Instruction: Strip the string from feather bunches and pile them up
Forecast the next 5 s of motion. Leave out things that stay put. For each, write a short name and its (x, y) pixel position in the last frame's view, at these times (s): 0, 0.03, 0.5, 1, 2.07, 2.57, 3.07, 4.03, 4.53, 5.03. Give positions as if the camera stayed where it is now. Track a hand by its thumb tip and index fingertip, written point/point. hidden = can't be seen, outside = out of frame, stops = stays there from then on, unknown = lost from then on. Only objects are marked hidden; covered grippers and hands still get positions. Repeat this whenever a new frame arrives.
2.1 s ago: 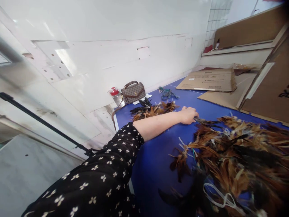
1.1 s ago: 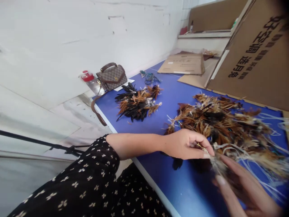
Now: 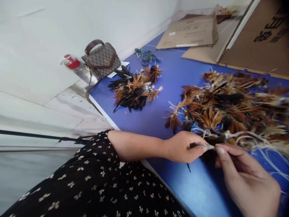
dark feather bunch with pale quills: (204, 148) (204, 148) (200, 146) (204, 153) (201, 142) (201, 143) (203, 145) (200, 141) (199, 142) (203, 148)
thin yellow string: (213, 147) (212, 147) (210, 145) (213, 150) (213, 144) (212, 144) (210, 144) (205, 147) (201, 149) (210, 147)
left hand: (210, 153)/(208, 154) (209, 151)/(208, 153) (206, 148)/(202, 149) (205, 153)/(206, 151) (202, 144)/(203, 143) (201, 145)/(204, 144) (202, 146)/(206, 145) (200, 141)/(200, 142) (200, 146)/(199, 146) (201, 149)/(203, 151)

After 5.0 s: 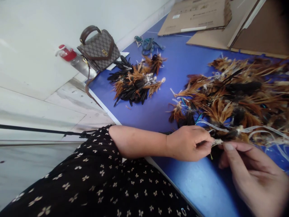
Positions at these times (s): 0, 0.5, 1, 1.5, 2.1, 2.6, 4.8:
dark feather bunch with pale quills: (211, 143) (210, 141) (209, 139) (212, 142) (208, 145) (209, 151) (177, 85)
thin yellow string: (219, 143) (214, 142) (218, 142) (221, 144) (213, 148) hidden (202, 181)
left hand: (210, 145)/(211, 147) (208, 143)/(208, 145) (212, 144)/(208, 144) (222, 148)/(209, 147) (215, 153)/(210, 148) (208, 150)/(205, 154) (182, 84)/(178, 89)
right hand: (223, 149)/(225, 145) (218, 153)/(219, 148) (223, 150)/(226, 147) (230, 147)/(232, 143) (214, 152)/(217, 147) (213, 151)/(219, 151) (184, 117)/(192, 117)

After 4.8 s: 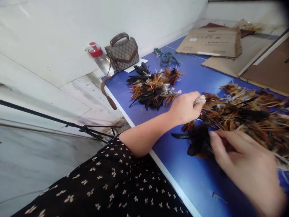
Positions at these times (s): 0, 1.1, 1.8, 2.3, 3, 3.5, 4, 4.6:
dark feather bunch with pale quills: (198, 101) (220, 143) (216, 149) (214, 152) (215, 144) (215, 146) (215, 149) (216, 153)
brown feather bunch: (191, 122) (221, 151) (217, 158) (214, 158) (211, 160) (212, 161) (210, 163) (213, 165)
white plastic string: hidden (228, 150) (232, 158) (229, 160) (231, 156) (232, 158) (228, 160) (230, 162)
left hand: (203, 102)/(198, 105) (237, 158)/(218, 151) (233, 163)/(228, 155) (223, 161)/(220, 157) (238, 162)/(219, 158) (243, 165)/(220, 160) (232, 166)/(214, 158) (224, 166)/(215, 163)
right hand: (203, 131)/(208, 132) (226, 164)/(236, 162) (234, 165)/(236, 166) (228, 166)/(229, 170) (227, 165)/(226, 172) unknown

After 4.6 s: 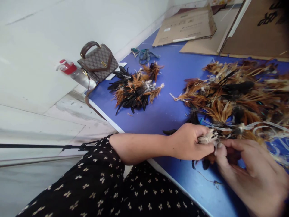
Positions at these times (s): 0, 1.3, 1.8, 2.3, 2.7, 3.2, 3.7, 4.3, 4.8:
dark feather bunch with pale quills: (205, 138) (208, 145) (202, 130) (204, 134) (207, 135) (207, 150) (207, 143) (205, 140) (210, 154)
brown feather bunch: (209, 151) (210, 149) (206, 139) (212, 144) (214, 148) (211, 153) (210, 146) (206, 145) (212, 158)
white plastic string: (218, 145) hidden hidden (216, 182) stops
left hand: (216, 150)/(206, 149) (208, 150)/(212, 151) (214, 137)/(202, 136) (228, 146)/(216, 142) (234, 158)/(224, 139) (237, 159)/(215, 157) (225, 135)/(219, 144) (224, 131)/(223, 144) (235, 153)/(214, 155)

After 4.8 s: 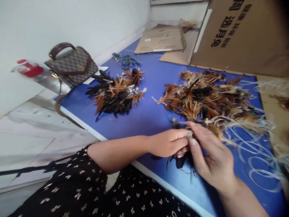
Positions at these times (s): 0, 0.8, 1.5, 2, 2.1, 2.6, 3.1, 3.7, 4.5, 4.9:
dark feather bunch with pale quills: (184, 145) (172, 123) (155, 106) (177, 122) (178, 123) (182, 128) (182, 127) (180, 124) (181, 126) (183, 130)
brown feather bunch: (185, 148) (172, 131) (158, 115) (178, 127) (178, 128) (183, 133) (182, 133) (181, 131) (182, 132) (183, 137)
golden feather bunch: (216, 132) (219, 133) (210, 136) (200, 141) (189, 143) (184, 147) (184, 144) (183, 142) (183, 143) (186, 148)
white plastic string: hidden hidden hidden (195, 124) (196, 119) (196, 130) (195, 130) (197, 129) (198, 130) (196, 132)
left hand: (200, 140)/(187, 146) (183, 109)/(179, 117) (159, 87)/(157, 100) (197, 124)/(186, 130) (202, 132)/(180, 132) (205, 142)/(193, 141) (197, 132)/(190, 136) (198, 131)/(188, 134) (201, 131)/(189, 137) (203, 140)/(190, 140)
right hand: (193, 143)/(193, 124) (226, 138)/(224, 137) unknown

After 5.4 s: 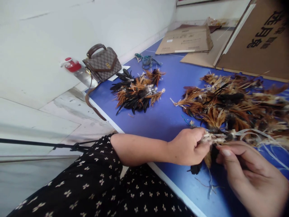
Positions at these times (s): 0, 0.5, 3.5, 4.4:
dark feather bunch with pale quills: (205, 140) (204, 138) (205, 170) (209, 164)
brown feather bunch: (205, 144) (205, 142) (204, 176) (207, 170)
golden feather bunch: (209, 154) (209, 150) (204, 184) (206, 179)
white plastic string: (217, 143) (223, 146) hidden hidden
left hand: (213, 147)/(200, 144) (213, 144)/(198, 142) (221, 192)/(212, 179) (235, 151)/(217, 160)
right hand: (221, 150)/(221, 154) (229, 149)/(233, 147) (224, 165)/(219, 146) (221, 153)/(222, 141)

